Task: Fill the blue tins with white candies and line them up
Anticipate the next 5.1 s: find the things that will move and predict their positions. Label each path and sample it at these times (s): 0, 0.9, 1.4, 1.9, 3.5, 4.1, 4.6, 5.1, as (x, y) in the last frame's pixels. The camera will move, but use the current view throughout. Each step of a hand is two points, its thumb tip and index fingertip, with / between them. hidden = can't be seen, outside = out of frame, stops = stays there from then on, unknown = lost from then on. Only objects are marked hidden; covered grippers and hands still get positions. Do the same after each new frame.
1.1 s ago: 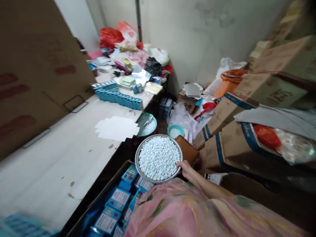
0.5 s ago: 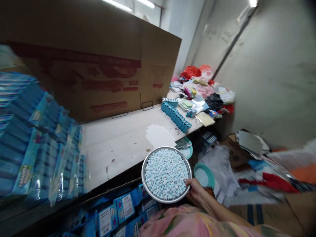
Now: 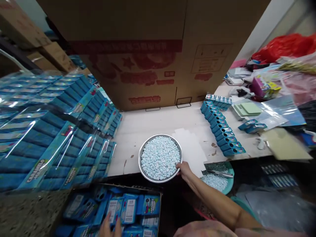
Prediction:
round metal tray of candies: (160, 159) (152, 153) (155, 154) (238, 186) hidden (232, 177) stops
left hand: (124, 210)/(120, 203) (144, 167)/(144, 159) unknown
right hand: (176, 166)/(175, 164) (172, 162)/(171, 159) (179, 172)/(180, 170) (285, 225)/(280, 215) unknown

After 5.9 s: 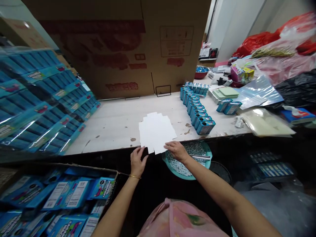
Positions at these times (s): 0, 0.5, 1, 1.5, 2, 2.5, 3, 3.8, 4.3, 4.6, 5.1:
white and teal cardboard box blank: (157, 132) (154, 131) (154, 131) (154, 133) (154, 130) (151, 129) (149, 125) (149, 125) (151, 128) (150, 125) (147, 124)
left hand: (147, 154)/(145, 147) (145, 143)/(148, 144) (147, 147)/(148, 146) (143, 149)/(145, 141) (143, 149)/(145, 140) (138, 137)/(140, 137) (143, 136)/(144, 139) (150, 135)/(150, 137) (150, 134)/(149, 137) (151, 135)/(151, 135) (153, 134)/(151, 136)
right hand: (169, 150)/(163, 147) (165, 150)/(159, 148) (162, 147)/(161, 148) (161, 143)/(162, 144) (160, 143)/(158, 144) (162, 150)/(157, 140) (158, 136)/(160, 139) (152, 135)/(153, 138) (166, 137)/(162, 132) (158, 133)/(158, 135) (156, 148)/(152, 135)

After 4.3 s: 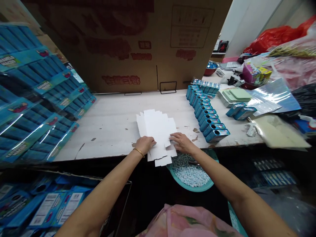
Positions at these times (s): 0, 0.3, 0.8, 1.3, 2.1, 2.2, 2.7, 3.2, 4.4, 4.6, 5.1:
white and teal cardboard box blank: (156, 132) (155, 129) (152, 128) (151, 124) (153, 127) (155, 131) (153, 142) (153, 152) (148, 151) (153, 145) (149, 148)
left hand: (155, 141)/(153, 143) (156, 142)/(156, 142) (158, 141)/(156, 143) (156, 140)/(157, 140) (159, 150)/(160, 151) (159, 157)/(157, 155) (142, 130)/(146, 125) (148, 128)/(148, 131) (147, 129)/(144, 126) (146, 127)/(146, 126) (144, 128)/(146, 126)
right hand: (173, 145)/(169, 139) (164, 139)/(165, 142) (163, 158)/(158, 143) (162, 138)/(156, 135) (163, 136)/(159, 133) (163, 128)/(161, 125) (163, 126)/(158, 126) (155, 128)/(155, 131) unknown

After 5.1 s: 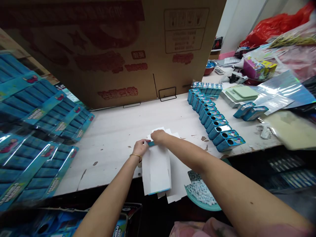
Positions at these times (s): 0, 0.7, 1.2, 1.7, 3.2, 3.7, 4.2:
white and teal cardboard box blank: (157, 168) (152, 145) (152, 146) (153, 151) (291, 90) (268, 100) (268, 100)
white and teal cardboard box blank: (177, 172) (177, 172) (177, 172) (177, 172) (177, 172) (168, 165) (163, 150)
left hand: (149, 144)/(150, 141) (153, 156)/(152, 148) (154, 157)/(150, 160) (141, 148)/(142, 146) unknown
right hand: (156, 144)/(153, 142) (165, 140)/(167, 137) (162, 156)/(162, 155) (161, 142)/(160, 142) outside (193, 179)/(183, 168) (179, 158)/(178, 158)

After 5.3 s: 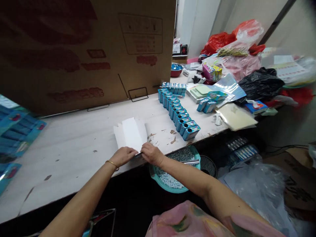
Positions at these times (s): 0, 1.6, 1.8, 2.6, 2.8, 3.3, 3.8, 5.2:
white and teal cardboard box blank: (131, 136) (130, 145) (128, 151) (131, 163) (136, 166) (134, 172) (130, 179) (133, 174)
left hand: (139, 152)/(136, 158) (121, 138)/(113, 132) (118, 140)/(109, 134) (115, 148)/(118, 143) (119, 146)/(122, 148) (120, 144)/(110, 141) (120, 145)/(117, 146) (118, 146)/(117, 139)
right hand: (142, 152)/(142, 153) (138, 168)/(137, 169) (134, 167)/(133, 161) (134, 139)/(133, 143) (131, 139)/(129, 141) (131, 142)/(131, 135) (131, 144)/(131, 142) (123, 144)/(122, 145)

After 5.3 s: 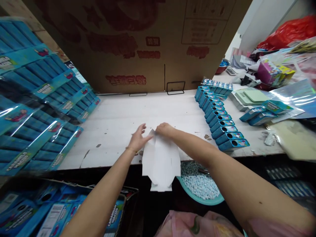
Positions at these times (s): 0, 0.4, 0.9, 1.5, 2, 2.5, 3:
white and teal cardboard box blank: (161, 160) (165, 151) (165, 149) (161, 137) (162, 139) (161, 136) (160, 134)
left hand: (148, 137)/(145, 127) (148, 162)/(155, 159) (155, 165)/(153, 167) (163, 153)/(161, 154) (162, 152)/(159, 154) (162, 151)/(162, 153) (162, 150)/(160, 153)
right hand: (160, 133)/(159, 134) (165, 128)/(163, 129) (173, 167)/(168, 162) (168, 153)/(168, 154) (176, 162)/(169, 150) (171, 149)/(171, 150) (168, 151)/(166, 152)

